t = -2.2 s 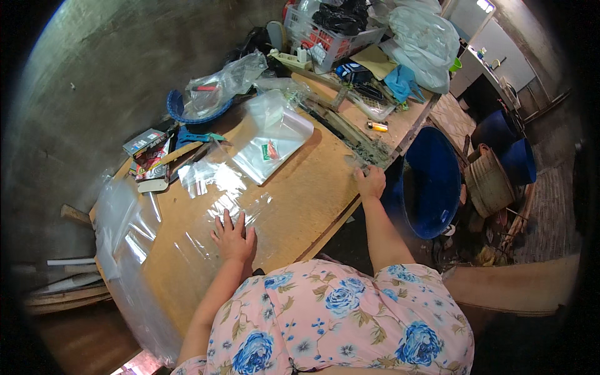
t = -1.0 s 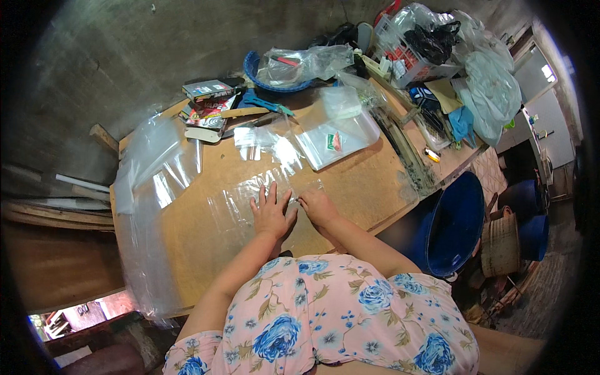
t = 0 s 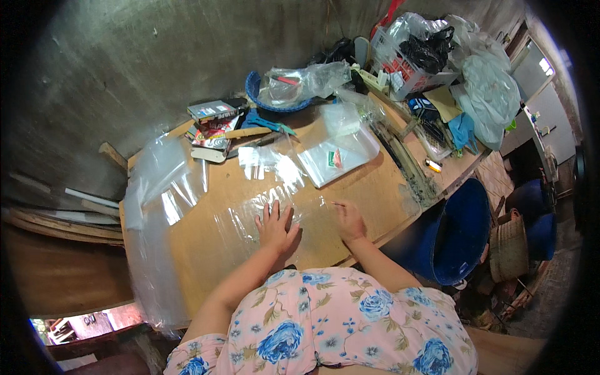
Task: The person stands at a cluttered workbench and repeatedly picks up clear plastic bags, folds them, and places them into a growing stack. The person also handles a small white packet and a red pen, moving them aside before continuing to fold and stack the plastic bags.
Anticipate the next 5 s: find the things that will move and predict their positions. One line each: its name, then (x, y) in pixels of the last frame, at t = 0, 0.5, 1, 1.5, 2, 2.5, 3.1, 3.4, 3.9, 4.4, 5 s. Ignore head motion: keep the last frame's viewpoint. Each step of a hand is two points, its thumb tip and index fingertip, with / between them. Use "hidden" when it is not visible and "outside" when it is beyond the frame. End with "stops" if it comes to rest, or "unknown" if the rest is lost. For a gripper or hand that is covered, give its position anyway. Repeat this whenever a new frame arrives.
small thin dark stick: (335, 203) (343, 205) (344, 205) (345, 203) (305, 174) (265, 200) (205, 238) (202, 238) (200, 234) (203, 225) (230, 213)
small clear plastic strip: hidden (283, 171) (249, 155) (241, 159) (294, 193) (260, 230) (210, 269) (205, 265) (204, 259) (211, 263) (192, 257)
left hand: (296, 224)/(290, 207) (300, 186)/(297, 184) (253, 160)/(255, 161) (236, 154)/(237, 155) (292, 204)/(290, 198) (259, 245)/(253, 229) (202, 272)/(198, 263) (190, 272)/(172, 262) (203, 262)/(194, 250) (196, 274)/(195, 267) (156, 264)/(155, 264)
right hand: (337, 209)/(337, 206) (348, 209)/(350, 207) (348, 208)/(350, 206) (350, 208)/(351, 207) (315, 179)/(312, 179) (270, 203)/(270, 203) (209, 241)/(210, 240) (206, 240)/(208, 239) (203, 236)/(205, 235) (207, 226)/(209, 227) (234, 217)/(235, 217)

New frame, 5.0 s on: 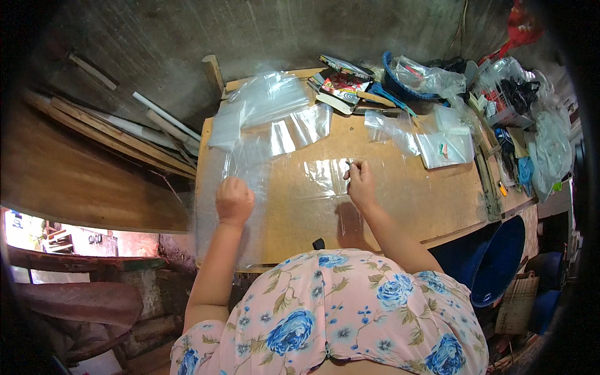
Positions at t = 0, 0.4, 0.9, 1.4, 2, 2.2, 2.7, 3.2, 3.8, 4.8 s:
small thin dark stick: (348, 163) (359, 177) (349, 182) (313, 193) (308, 198) (306, 198) (295, 200) (294, 201) (408, 181) (480, 208)
clear plastic bag: (317, 187) (317, 187) (317, 187) (317, 187) (317, 187) (317, 187) (317, 187) (317, 187) (317, 187) (327, 198)
small clear plastic strip: (291, 195) (322, 196) (318, 197) hidden hidden hidden hidden hidden hidden hidden
left hand: (247, 190)/(246, 190) (294, 207)/(291, 202) (286, 211)/(289, 198) (290, 215)/(288, 198) (288, 223)/(289, 207) stops
right hand: (350, 168)/(350, 169) (362, 182)/(361, 182) (353, 187)/(351, 187) (317, 193)/(318, 192) (313, 199)/(315, 198) (311, 199)/(313, 197) (299, 200)/(301, 198) (298, 202)/(301, 200) (410, 186)/(409, 185) (478, 209)/(482, 208)

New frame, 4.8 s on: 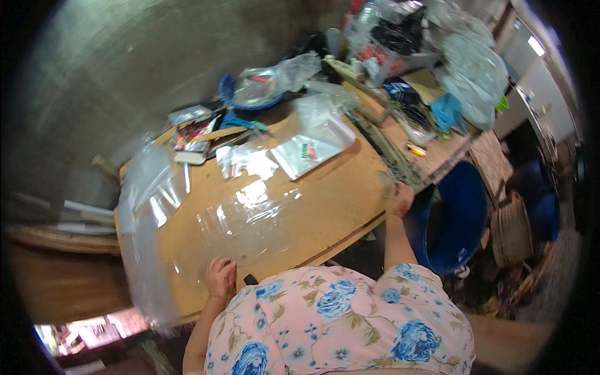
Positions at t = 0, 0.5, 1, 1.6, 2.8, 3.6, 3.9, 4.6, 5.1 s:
clear plastic bag: (244, 230) (217, 260) (126, 289) (144, 258) (143, 270) stops
clear plastic bag: hidden hidden hidden hidden (205, 231) (233, 184) (216, 181) (237, 218) (242, 218)
small stack of folded clear bags: (169, 195) (169, 195) (169, 195) (169, 195) (173, 223) (184, 206) stops
left hand: (232, 270)/(233, 263) (210, 265)/(204, 261) (103, 303)/(101, 300) (163, 293)/(157, 286) (159, 235)/(172, 233) (221, 223)/(223, 202) (209, 218)/(209, 222) (210, 223)/(207, 234) (212, 227)/(212, 228)
right hand: (393, 186)/(398, 183) (229, 247)/(214, 240) (120, 241)/(120, 241) (154, 231)/(148, 223) (215, 195)/(221, 195) (235, 187)/(231, 171) (219, 199)/(228, 183) (238, 205)/(244, 202) (265, 205)/(266, 211)

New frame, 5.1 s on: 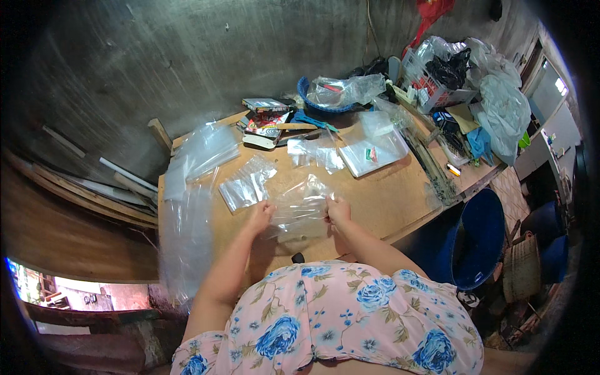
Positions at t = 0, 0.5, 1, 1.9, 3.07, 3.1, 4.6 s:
clear plastic bag: (300, 206) (303, 207) (298, 227) (302, 223) (300, 205) stops
small clear plastic strip: hidden hidden hidden hidden (314, 151) (314, 150) (347, 196)
left hand: (275, 207)/(274, 209) (287, 210)/(285, 208) (264, 203)/(259, 199) (294, 252)/(289, 231) (270, 261)/(263, 239) (270, 261)/(262, 238) (307, 208)/(304, 208)
right hand: (328, 196)/(328, 202) (320, 210)/(331, 202) (345, 211)/(346, 211) (325, 211)/(323, 200) (307, 176)/(303, 173) (307, 176)/(303, 174) (345, 199)/(345, 195)

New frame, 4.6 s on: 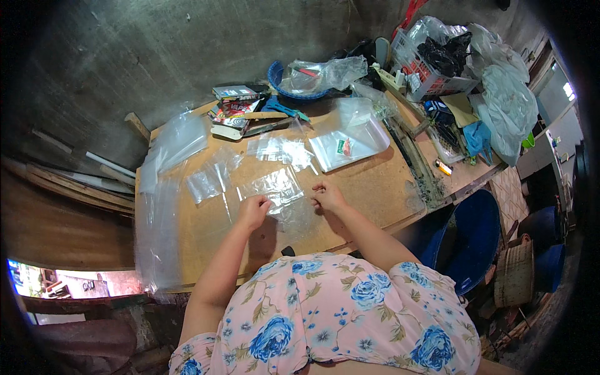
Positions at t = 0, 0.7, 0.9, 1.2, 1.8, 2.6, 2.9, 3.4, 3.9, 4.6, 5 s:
small thin dark stick: hidden hidden hidden hidden hidden hidden hidden hidden (427, 192) (370, 179) (302, 198)
small clear plastic strip: (292, 200) (304, 197) (310, 186) (310, 186) (310, 186) (310, 186) (310, 186) (310, 186) (310, 186) (310, 186) hidden
left hand: (268, 203)/(266, 204) (296, 215)/(292, 201) (296, 209)/(292, 194) stops
right hand: (312, 194)/(312, 189) (318, 208)/(316, 197) (316, 214)/(314, 202) (317, 210)/(316, 198) (351, 204)/(355, 193) (421, 195)/(425, 201) (423, 194)/(426, 200) (423, 193)/(427, 199) (428, 193)/(431, 196) (370, 182)/(371, 178) (306, 200)/(305, 198)

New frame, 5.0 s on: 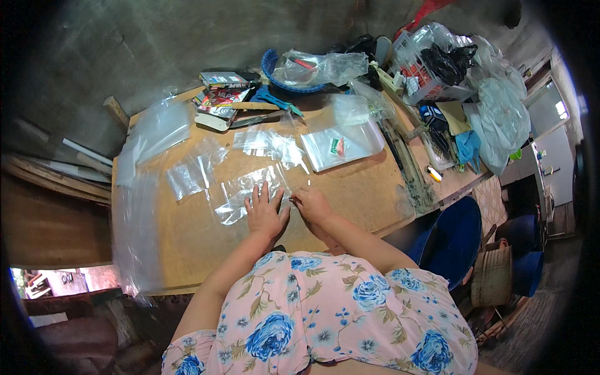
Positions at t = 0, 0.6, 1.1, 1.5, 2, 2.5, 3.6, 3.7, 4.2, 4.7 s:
small thin dark stick: (292, 198) (293, 197) (292, 202) (325, 193) (337, 196) (344, 201) (186, 236) (185, 236) (184, 237) (351, 197)
left hand: (287, 209)/(281, 191) (287, 209)/(282, 191) (288, 209)/(282, 190) (247, 228)/(233, 208) (188, 262)/(180, 241) (175, 261)/(170, 241) (178, 263)/(170, 243) (178, 263)/(171, 243) (179, 263)/(171, 243) (191, 256)/(182, 234)
right hand: (295, 200)/(295, 197) (296, 199)/(295, 197) (298, 203)/(297, 201) (328, 196)/(327, 195) (338, 200)/(339, 195) (344, 203)/(346, 199) (191, 235)/(190, 233) (191, 236)/(190, 233) (190, 235)/(189, 233) (346, 202)/(350, 201)

